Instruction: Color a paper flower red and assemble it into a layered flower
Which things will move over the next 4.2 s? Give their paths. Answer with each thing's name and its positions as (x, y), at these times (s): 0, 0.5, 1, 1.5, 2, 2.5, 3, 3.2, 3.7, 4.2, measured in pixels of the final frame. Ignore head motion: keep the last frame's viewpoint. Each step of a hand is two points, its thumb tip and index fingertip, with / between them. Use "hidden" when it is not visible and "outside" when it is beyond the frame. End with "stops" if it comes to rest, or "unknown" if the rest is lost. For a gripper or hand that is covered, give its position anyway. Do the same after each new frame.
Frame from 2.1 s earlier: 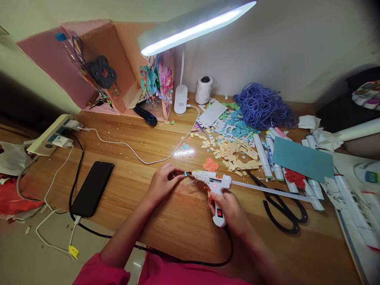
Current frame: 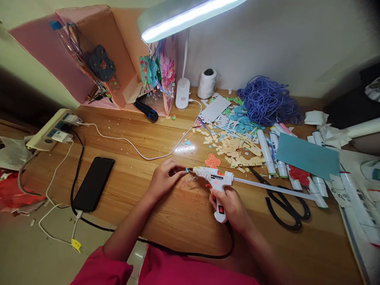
white hot glue gun: (217, 182) (223, 184) (231, 185) (236, 179) (228, 183) (225, 189) stops
left hand: (186, 172)/(186, 170) (186, 174)/(186, 169) (220, 210)/(220, 204) (198, 187)/(196, 180) (188, 175)/(187, 171) (186, 177)/(187, 171) (187, 177)/(188, 174) stops
right hand: (211, 188)/(215, 205) (215, 191)/(210, 195) (222, 195)/(212, 186) (230, 187)/(218, 186) (221, 193)/(219, 199) (220, 197)/(221, 202) (217, 195)/(219, 202) (218, 195)/(218, 202) (218, 195)/(218, 205) (217, 197)/(219, 206)

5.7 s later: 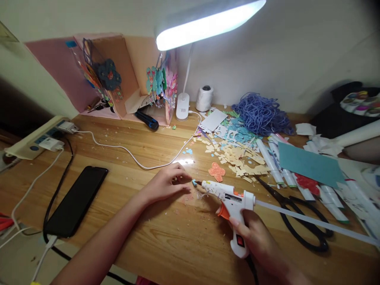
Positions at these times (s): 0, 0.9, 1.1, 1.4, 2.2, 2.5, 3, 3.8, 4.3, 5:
white hot glue gun: (234, 203) (236, 200) (236, 200) (237, 199) (239, 196) (204, 163) (137, 140) (142, 139) stops
small blue paper piece: (194, 183) (199, 180) (199, 179) (199, 178) (196, 177) (96, 152) (134, 194) (253, 195) (255, 201) (249, 200)
left hand: (190, 189)/(193, 181) (201, 187)/(197, 179) (201, 185)/(199, 178) (200, 182)/(198, 179) (196, 181)/(193, 177) (105, 159)/(96, 153) (135, 198)/(126, 193) (258, 204)/(250, 198) (258, 205)/(249, 197) (253, 205)/(242, 194)
right hand: (227, 213)/(227, 223) (232, 211)/(228, 216) (232, 211)/(229, 218) (231, 212)/(230, 218) (234, 207)/(231, 213) (191, 179)/(190, 180) (140, 157)/(141, 156) (257, 201)/(252, 193) (258, 208)/(257, 201) (256, 207)/(254, 201)

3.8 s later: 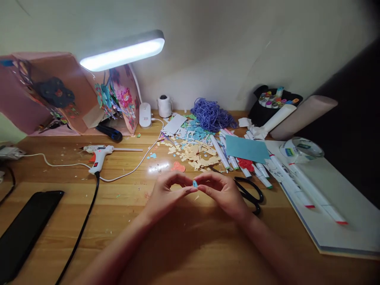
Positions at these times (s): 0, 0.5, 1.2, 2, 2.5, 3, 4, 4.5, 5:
small blue paper piece: (195, 184) (197, 189) (195, 189) (196, 188) (195, 189) (195, 187) (197, 196) (198, 194) (198, 190)
left hand: (197, 190)/(193, 187) (198, 191)/(194, 186) (197, 192)/(192, 186) (199, 193)/(192, 185) (196, 190)/(192, 183) (196, 190)/(193, 185) (197, 191)/(195, 185) (197, 194)/(196, 188) (199, 194)/(199, 194)
right hand: (197, 188)/(195, 182) (200, 194)/(198, 188) (200, 193)/(197, 189) (201, 195)/(195, 189) (200, 192)/(197, 189) (200, 194)/(195, 187) (199, 196)/(198, 192) stops

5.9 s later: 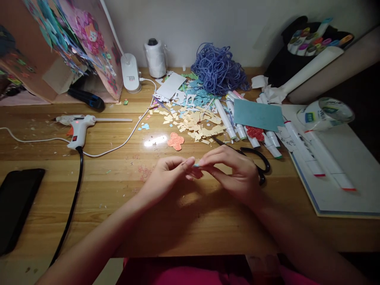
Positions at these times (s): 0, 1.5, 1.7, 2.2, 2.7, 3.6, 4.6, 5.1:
small blue paper piece: (197, 165) (195, 164) (196, 162) (182, 144) (181, 149) (181, 155) (180, 156) (188, 148)
orange-red paper flower: (176, 141) (176, 141) (176, 141) (174, 141) (176, 153) (177, 157) stops
left hand: (197, 159)/(201, 173) (197, 163)/(196, 168) (194, 161)/(194, 166) (177, 147)/(171, 144) (181, 157)/(176, 150) (183, 163)/(178, 156) unknown
right hand: (204, 166)/(202, 166) (200, 165)/(195, 163) (199, 164)/(195, 162) (184, 145)/(183, 143) (184, 151)/(181, 149) (183, 156)/(182, 155) (183, 156)/(182, 156) (191, 150)/(190, 149)

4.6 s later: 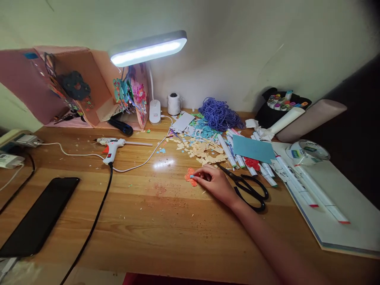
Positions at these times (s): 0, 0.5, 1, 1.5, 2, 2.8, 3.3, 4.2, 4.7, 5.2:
small blue paper piece: (192, 177) (199, 170) (208, 167) (210, 167) (212, 166) (233, 152) (214, 169) (203, 177) (214, 173) (211, 176)
orange-red paper flower: (191, 177) (191, 177) (191, 177) (200, 172) (188, 169) (161, 163) (185, 186) stops
right hand: (194, 177)/(193, 177) (202, 171)/(200, 171) (220, 164)/(220, 164) (208, 171)/(206, 172) (214, 166)/(213, 167) (235, 153)/(233, 149) (213, 173)/(211, 167) (204, 177)/(203, 176) (215, 174)/(216, 175) (211, 171)/(211, 169)

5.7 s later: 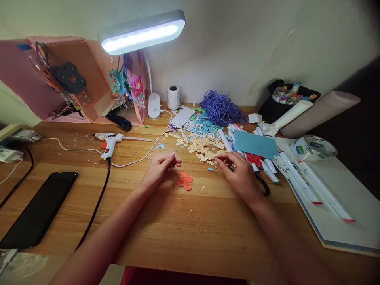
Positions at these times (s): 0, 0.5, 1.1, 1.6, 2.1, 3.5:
left hand: (178, 154)/(182, 163) (198, 169)/(211, 195) (200, 176)/(215, 209) (200, 176)/(220, 213) (201, 176)/(218, 215) (198, 175)/(221, 216)
right hand: (217, 160)/(215, 160) (202, 173)/(202, 176) (205, 178)/(201, 179) (205, 177)/(202, 182) (208, 176)/(206, 180) (204, 180)/(201, 181)

